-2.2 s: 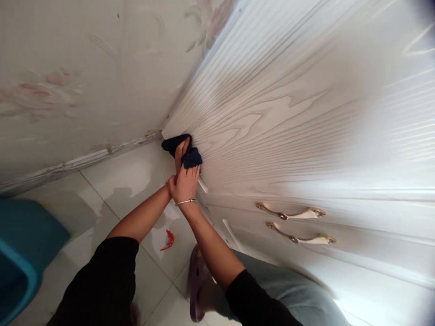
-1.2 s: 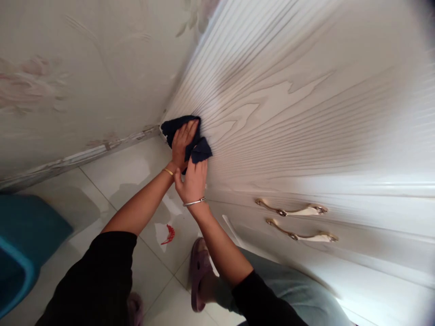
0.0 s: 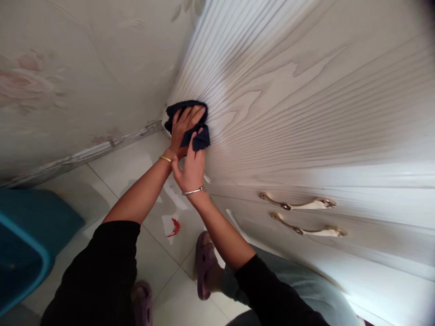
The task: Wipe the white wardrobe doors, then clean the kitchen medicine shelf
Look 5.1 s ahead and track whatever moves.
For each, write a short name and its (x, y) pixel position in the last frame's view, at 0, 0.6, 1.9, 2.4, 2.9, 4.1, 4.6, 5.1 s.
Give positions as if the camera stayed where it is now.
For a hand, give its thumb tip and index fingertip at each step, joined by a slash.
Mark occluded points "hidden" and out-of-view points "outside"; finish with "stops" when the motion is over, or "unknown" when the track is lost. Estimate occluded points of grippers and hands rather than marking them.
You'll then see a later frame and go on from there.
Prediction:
dark navy cloth: (190, 123) (186, 139) (198, 153) (195, 150) hidden (188, 133) (185, 134) (190, 124)
left hand: (200, 131)/(200, 114) (192, 142)/(191, 123) (191, 114)/(180, 109) (192, 115)/(183, 121) unknown
right hand: (175, 158)/(191, 137) (176, 163)/(192, 141) (204, 189)/(226, 170) (199, 189)/(219, 170) (197, 191)/(218, 171) (191, 204)/(215, 180) (187, 208)/(212, 181) (188, 207)/(211, 181)

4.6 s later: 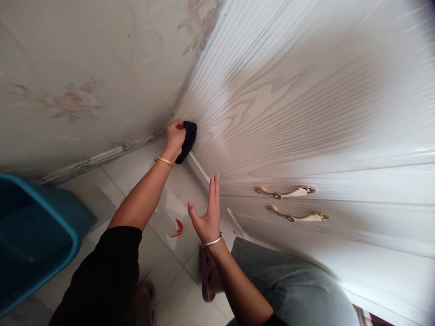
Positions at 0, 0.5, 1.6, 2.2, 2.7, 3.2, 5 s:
dark navy cloth: (188, 139) (193, 130) hidden (189, 141) (180, 125) (205, 157) (234, 172)
right hand: (192, 202)/(213, 177) (192, 202)/(213, 177) (189, 203)/(209, 177) (179, 183)/(186, 168) (200, 150)/(198, 150) (217, 184)/(219, 186) (235, 236)/(232, 235)

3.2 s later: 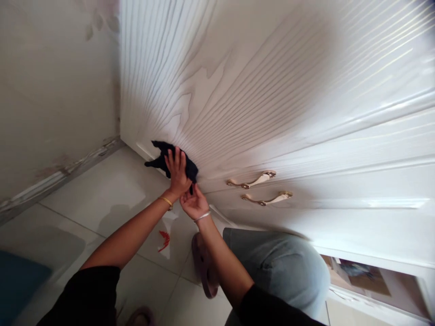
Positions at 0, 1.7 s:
dark navy cloth: (171, 160) (201, 171)
left hand: (194, 170)/(183, 146) (230, 169)/(196, 146)
right hand: (192, 185)/(193, 186) (219, 233)/(215, 234)

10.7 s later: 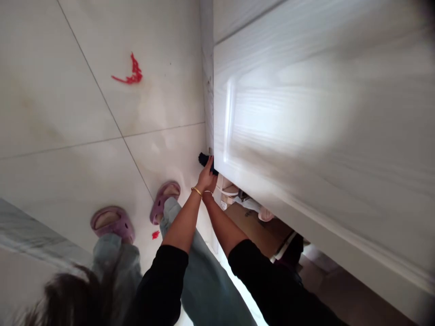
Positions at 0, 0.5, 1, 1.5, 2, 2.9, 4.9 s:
dark navy cloth: (207, 162) (208, 251) hidden hidden hidden outside outside
left hand: (212, 173)/(215, 159) (198, 266)/(208, 246) unknown

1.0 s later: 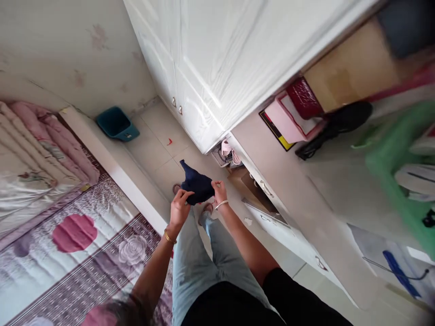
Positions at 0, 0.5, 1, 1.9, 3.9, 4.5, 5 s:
dark navy cloth: (197, 185) (212, 229) (217, 225) outside outside outside outside
left hand: (186, 200)/(194, 193) (188, 222)/(198, 215) (184, 218)/(189, 214) outside/(322, 306) outside outside outside
right hand: (214, 180)/(217, 186) (239, 217)/(235, 215) (245, 229)/(247, 223) outside outside outside outside

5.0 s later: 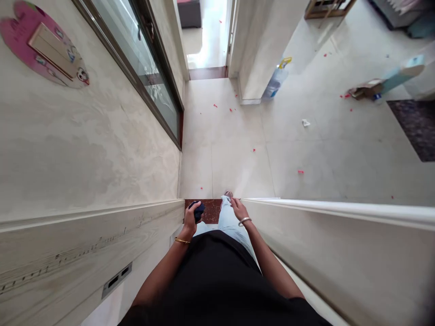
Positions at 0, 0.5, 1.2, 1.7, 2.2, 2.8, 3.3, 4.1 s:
dark navy cloth: (198, 212) (223, 151) (289, 98) (382, 90) outside outside outside hidden
left hand: (201, 201)/(198, 208) (222, 143)/(220, 148) (286, 103)/(290, 96) (382, 78)/(367, 87) outside outside outside unknown
right hand: (230, 198)/(229, 200) (230, 133)/(225, 137) (301, 88)/(293, 96) (409, 86)/(391, 97) outside outside outside unknown

